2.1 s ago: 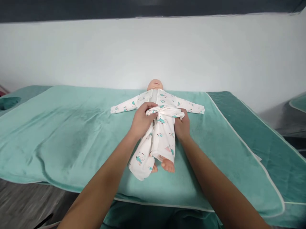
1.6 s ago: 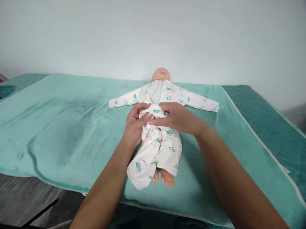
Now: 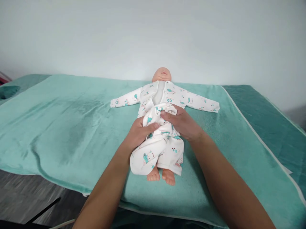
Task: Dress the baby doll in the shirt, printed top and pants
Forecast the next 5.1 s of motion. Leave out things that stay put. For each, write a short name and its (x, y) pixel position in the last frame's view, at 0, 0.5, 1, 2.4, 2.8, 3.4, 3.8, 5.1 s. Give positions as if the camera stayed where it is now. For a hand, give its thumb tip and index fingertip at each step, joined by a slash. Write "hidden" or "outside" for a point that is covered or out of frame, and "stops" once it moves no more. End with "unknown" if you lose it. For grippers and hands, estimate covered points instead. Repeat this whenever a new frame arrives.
printed baby pants: (158, 140) (161, 147) (174, 177) (160, 168) (152, 155) (153, 147) (157, 144) (158, 148)
left hand: (160, 123)/(159, 122) (160, 119)/(159, 120) (162, 167)/(164, 168) (136, 150)/(137, 151) (139, 123)/(138, 128) (143, 111)/(141, 111) (141, 135)/(138, 145) (141, 125)/(140, 116)
right hand: (159, 112)/(155, 110) (158, 127)/(154, 126) (162, 135)/(160, 136) (160, 142)/(163, 142) (160, 133)/(165, 134) (156, 133)/(152, 128) (159, 123)/(156, 123) (150, 127)/(154, 136)

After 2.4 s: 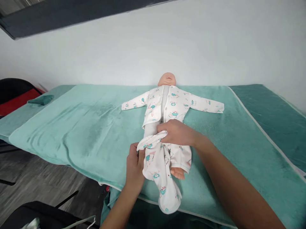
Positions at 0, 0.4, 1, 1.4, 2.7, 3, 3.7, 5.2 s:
printed baby pants: (164, 162) (157, 151) (158, 144) (161, 141) (162, 144) stops
left hand: (143, 145)/(144, 147) (146, 123)/(145, 127) (149, 112)/(148, 113) (147, 133)/(144, 142) (147, 124)/(147, 117) (148, 124)/(148, 116) (154, 120)/(159, 106) (136, 109)/(137, 104)
right hand: (164, 138)/(166, 138) (164, 131)/(167, 131) (160, 130)/(156, 126) (163, 122)/(160, 122) (154, 124)/(158, 132) (167, 117)/(171, 112) (169, 112)/(172, 115) (202, 112)/(200, 105)

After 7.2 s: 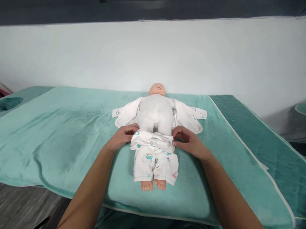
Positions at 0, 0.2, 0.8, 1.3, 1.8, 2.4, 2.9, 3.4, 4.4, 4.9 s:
printed baby pants: (154, 155) (154, 156) (155, 153) (154, 145) (152, 147) (150, 145) (153, 143) (151, 145) (155, 146) (155, 144)
left hand: (140, 139)/(139, 137) (137, 131)/(136, 139) (140, 135)/(139, 134) (134, 114)/(130, 114) (140, 123)/(140, 124) (139, 131)/(140, 122) (142, 134)/(143, 123) (144, 130)/(146, 125) (134, 122)/(133, 127) (140, 115)/(135, 117)
right hand: (172, 142)/(174, 138) (170, 146)/(174, 142) (175, 133)/(178, 137) (176, 115)/(178, 118) (168, 129)/(168, 131) (170, 133)/(172, 128) (167, 126)/(173, 127) (164, 129)/(168, 127) (177, 124)/(176, 120) (174, 119)/(170, 116)

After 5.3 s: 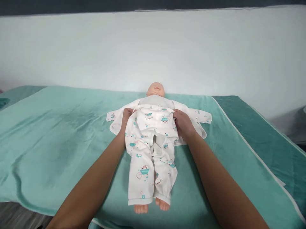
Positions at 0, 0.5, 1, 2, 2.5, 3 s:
printed baby pants: (152, 150) (152, 148) (151, 148) (152, 144) stops
left hand: (138, 111)/(134, 111) (140, 105)/(137, 108) (140, 104)/(140, 105) (140, 103)/(139, 103) (137, 114)/(138, 112) (138, 116)/(141, 115)
right hand: (170, 114)/(172, 115) (168, 109)/(169, 115) (167, 107)/(167, 111) (164, 106)/(159, 102) (170, 113)/(167, 111) (168, 118)/(167, 117)

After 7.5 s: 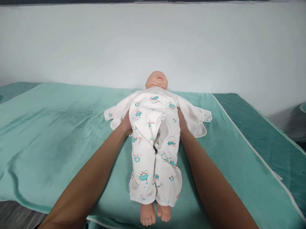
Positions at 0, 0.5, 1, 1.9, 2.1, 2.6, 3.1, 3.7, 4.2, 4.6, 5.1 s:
right hand: (168, 109)/(166, 108) (168, 110)/(166, 107) (173, 107)/(170, 107) (171, 108)/(170, 107) (170, 108)/(168, 107) (168, 104)/(166, 107) (169, 97)/(170, 101) (163, 97)/(168, 101) (167, 101)/(161, 97) (166, 118)/(166, 102) (158, 196)/(155, 183)

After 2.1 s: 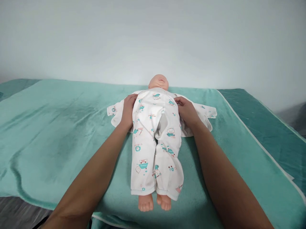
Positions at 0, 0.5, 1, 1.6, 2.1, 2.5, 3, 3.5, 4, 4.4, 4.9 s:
left hand: (139, 103)/(142, 98) (143, 101)/(145, 99) (141, 92)/(138, 96) (144, 94)/(142, 97) (142, 101)/(145, 93) (137, 114)/(142, 105) (131, 184)/(134, 171) (128, 197)/(130, 195) (123, 207)/(124, 207) (121, 202)/(123, 193) (160, 198)/(166, 183)
right hand: (174, 105)/(172, 103) (172, 100)/(170, 104) (172, 93)/(174, 97) (167, 93)/(171, 97) (171, 97)/(164, 93) (170, 115)/(170, 98) (163, 196)/(161, 183) (134, 213)/(141, 199) (138, 205)/(149, 213) (153, 221)/(146, 220) (174, 189)/(172, 188)

